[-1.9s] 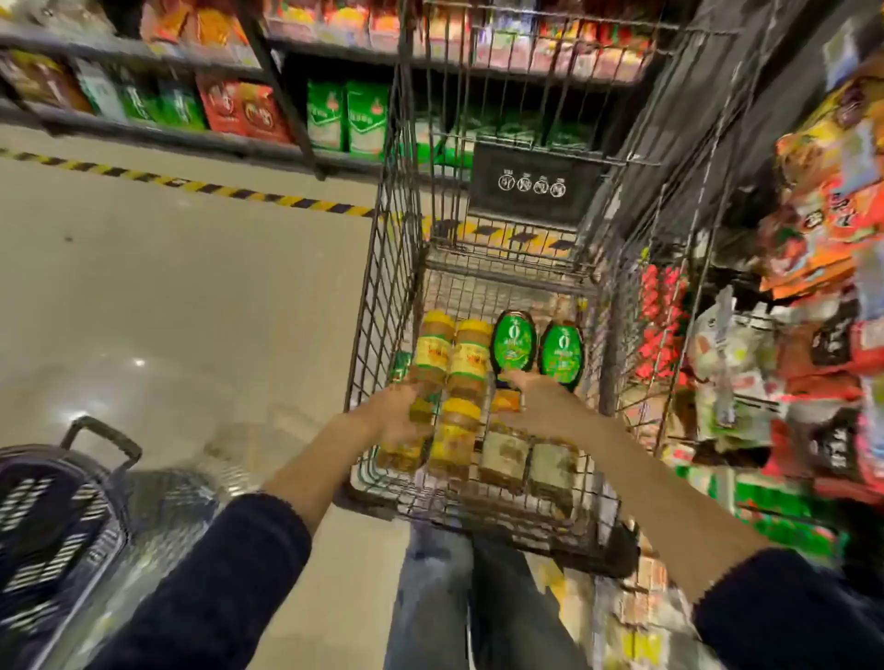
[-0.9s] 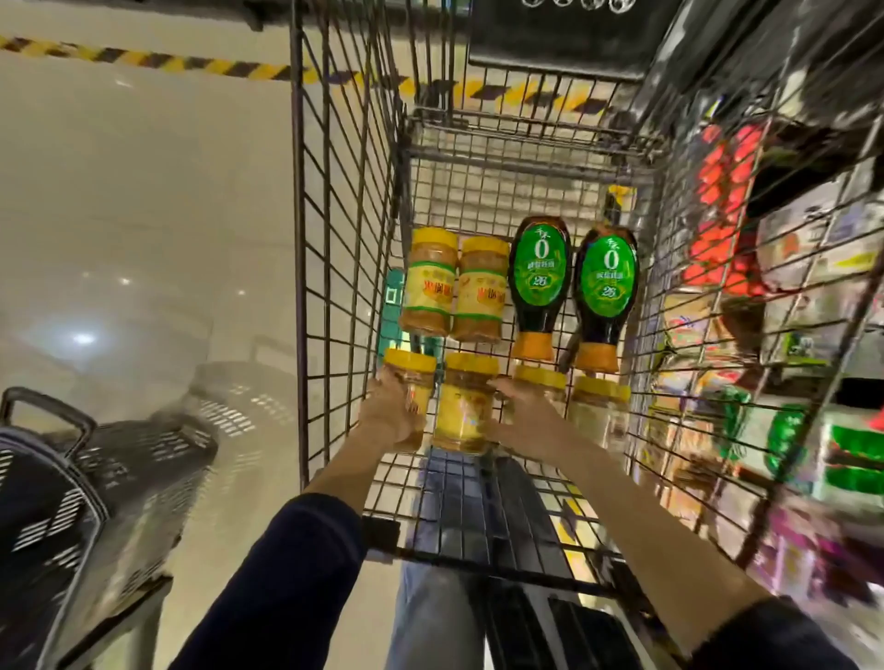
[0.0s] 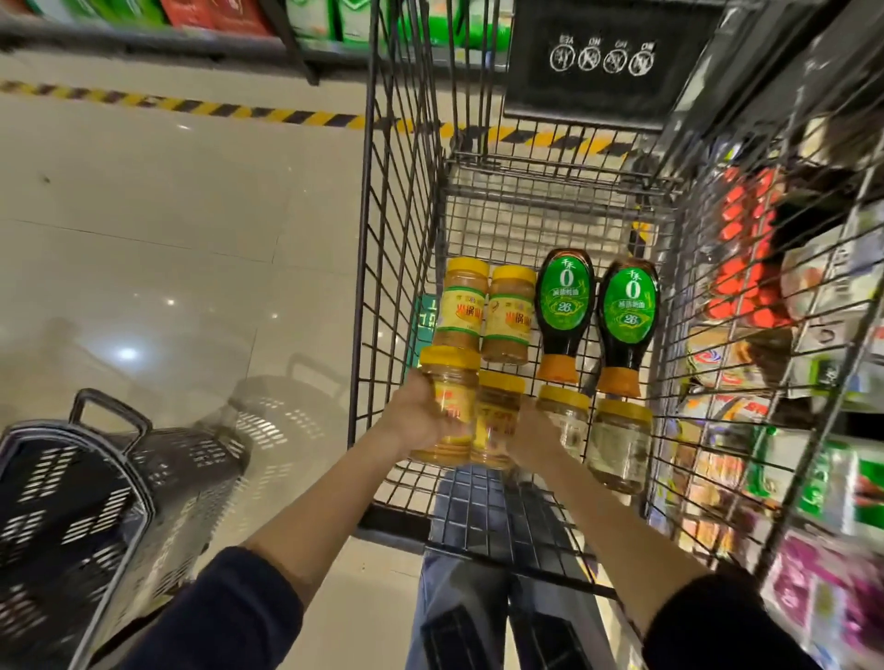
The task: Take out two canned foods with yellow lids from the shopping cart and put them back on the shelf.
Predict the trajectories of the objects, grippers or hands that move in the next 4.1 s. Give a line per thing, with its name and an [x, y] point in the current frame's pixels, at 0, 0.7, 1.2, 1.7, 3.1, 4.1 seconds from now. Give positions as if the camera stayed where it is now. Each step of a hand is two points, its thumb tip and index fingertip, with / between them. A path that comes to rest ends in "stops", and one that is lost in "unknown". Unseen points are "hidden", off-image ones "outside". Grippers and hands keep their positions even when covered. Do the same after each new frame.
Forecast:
yellow-lidded jar with yellow label: [446, 405] [445, 397] [455, 400] [548, 365] hidden hidden
yellow-lidded jar with yellow label: [497, 419] [492, 411] [505, 414] [695, 378] hidden hidden
left hand: [475, 436]/[449, 382] [477, 428]/[456, 369] [482, 434]/[467, 376] [588, 430]/[532, 304] unknown
right hand: [489, 442]/[508, 407] [471, 422]/[505, 393] [473, 440]/[509, 386] [664, 431]/[716, 322] unknown

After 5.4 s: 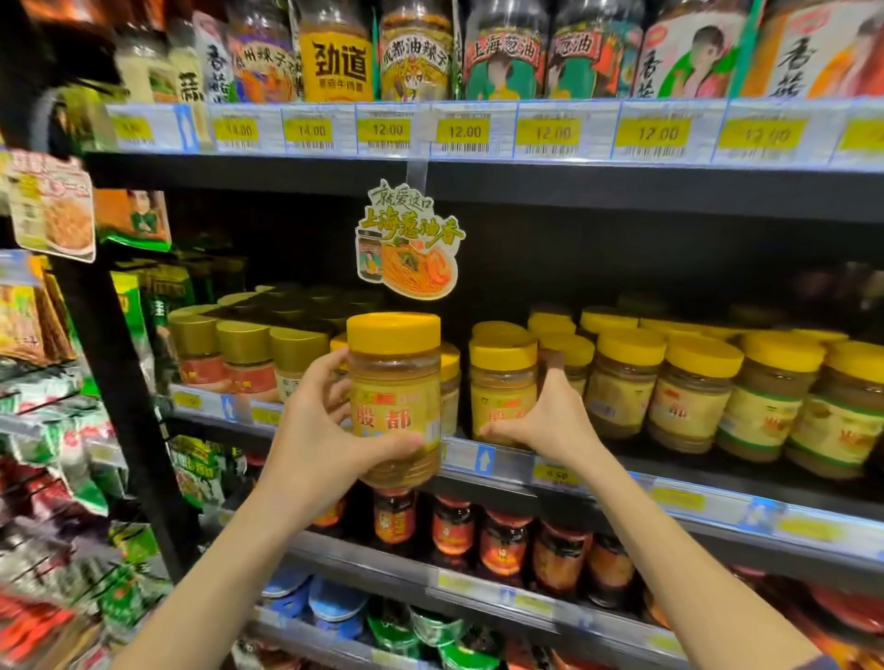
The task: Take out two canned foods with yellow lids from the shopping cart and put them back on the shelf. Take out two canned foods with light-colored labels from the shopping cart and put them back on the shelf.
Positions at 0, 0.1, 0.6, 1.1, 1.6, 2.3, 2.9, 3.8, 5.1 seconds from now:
yellow-lidded jar with yellow label: [395, 399] [394, 401] [417, 411] [562, 388] [631, 374] [583, 400] [568, 400] [592, 417] hidden
left hand: [426, 453]/[368, 339] [427, 453]/[367, 341] [443, 454]/[392, 357] [581, 436]/[532, 329] [669, 425]/[601, 313] [459, 471]/[450, 440] [460, 483]/[452, 432] [371, 635]/[351, 540] outside
right hand: [481, 425]/[526, 371] [480, 425]/[527, 372] [461, 435]/[519, 362] [584, 363]/[572, 293] [625, 353]/[631, 281] [569, 393]/[592, 333] [558, 396]/[572, 337] [483, 547]/[456, 454] outside

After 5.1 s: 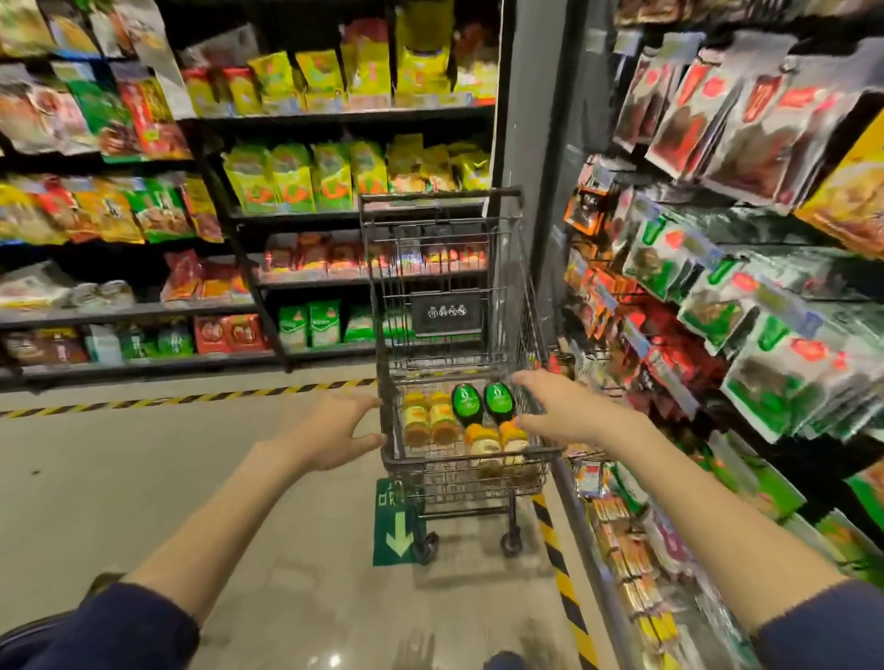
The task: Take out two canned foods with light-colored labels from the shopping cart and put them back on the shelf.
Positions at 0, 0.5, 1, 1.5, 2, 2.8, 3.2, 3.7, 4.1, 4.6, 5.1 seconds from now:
yellow-lidded jar with cream label: [485, 449] [485, 449] [485, 449] [487, 456] [469, 423] [461, 422] [459, 417] [458, 334] [543, 251] outside hidden
yellow-lidded jar with cream label: [515, 445] [515, 445] [515, 445] [515, 443] [518, 467] [514, 485] [512, 476] [505, 378] [612, 289] outside hidden
left hand: [387, 434]/[381, 397] [459, 394]/[446, 385] [485, 440]/[464, 444] [498, 462]/[485, 461] [479, 431]/[471, 421] [471, 420]/[459, 425] [466, 419]/[458, 418] [467, 333]/[459, 337] [539, 259]/[543, 252] outside unknown
right hand: [510, 420]/[506, 371] [520, 375]/[519, 355] [502, 405]/[504, 391] [504, 413]/[506, 400] [515, 443]/[517, 436] [496, 466]/[515, 459] [489, 450]/[508, 459] [493, 363]/[504, 353] [577, 277]/[611, 265] outside unknown

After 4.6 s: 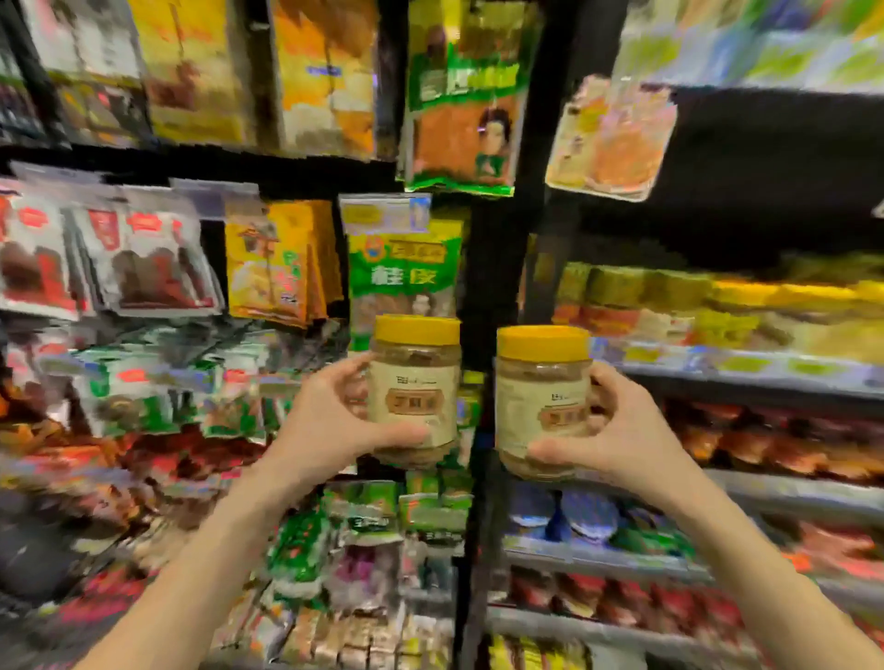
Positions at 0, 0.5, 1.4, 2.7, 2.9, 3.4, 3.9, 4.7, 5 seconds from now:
yellow-lidded jar with cream label: [414, 390] outside outside outside outside outside outside outside outside
yellow-lidded jar with cream label: [543, 399] outside outside outside stops
left hand: [430, 440]/[400, 371] outside outside outside outside outside outside outside outside
right hand: [527, 460]/[541, 378] outside outside outside outside outside outside outside outside

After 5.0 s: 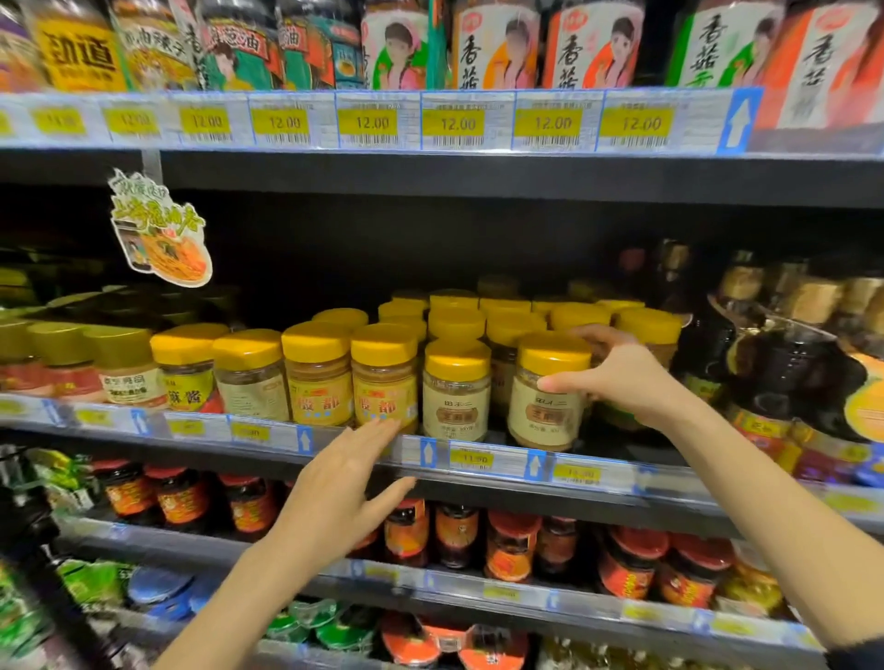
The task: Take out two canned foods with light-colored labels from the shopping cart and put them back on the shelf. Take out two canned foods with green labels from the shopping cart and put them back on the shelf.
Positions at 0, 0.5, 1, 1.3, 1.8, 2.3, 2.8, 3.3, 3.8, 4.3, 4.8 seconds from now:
yellow-lidded jar with cream label: [548, 391] [536, 399] [522, 398] stops
left hand: [419, 482]/[404, 418] [422, 489]/[401, 414] [418, 490]/[399, 414] [415, 495]/[398, 412] [199, 546]/[210, 455] outside unknown
right hand: [539, 384]/[555, 335] [524, 393]/[535, 341] [509, 390]/[523, 336] [508, 396]/[522, 345] [364, 464]/[385, 377] outside outside outside outside outside outside

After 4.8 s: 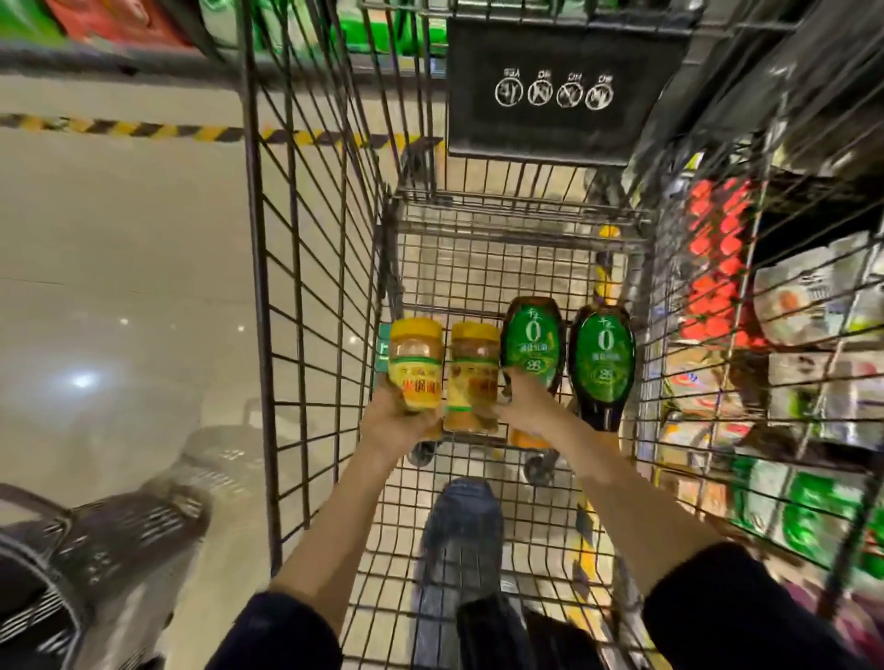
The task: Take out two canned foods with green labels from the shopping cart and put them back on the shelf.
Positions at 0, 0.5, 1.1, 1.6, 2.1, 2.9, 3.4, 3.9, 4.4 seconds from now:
yellow-lidded jar with green-edged label: [416, 373] [402, 390] [415, 372] [596, 560] hidden hidden hidden hidden hidden
yellow-lidded jar with green-edged label: [474, 376] [463, 375] [484, 363] [836, 448] hidden hidden hidden hidden hidden
left hand: [442, 414]/[416, 377] [438, 430]/[407, 384] [452, 422]/[411, 377] outside/[561, 642] unknown
right hand: [473, 408]/[488, 380] [436, 402]/[445, 391] [454, 406]/[472, 376] [795, 624]/[873, 521] unknown

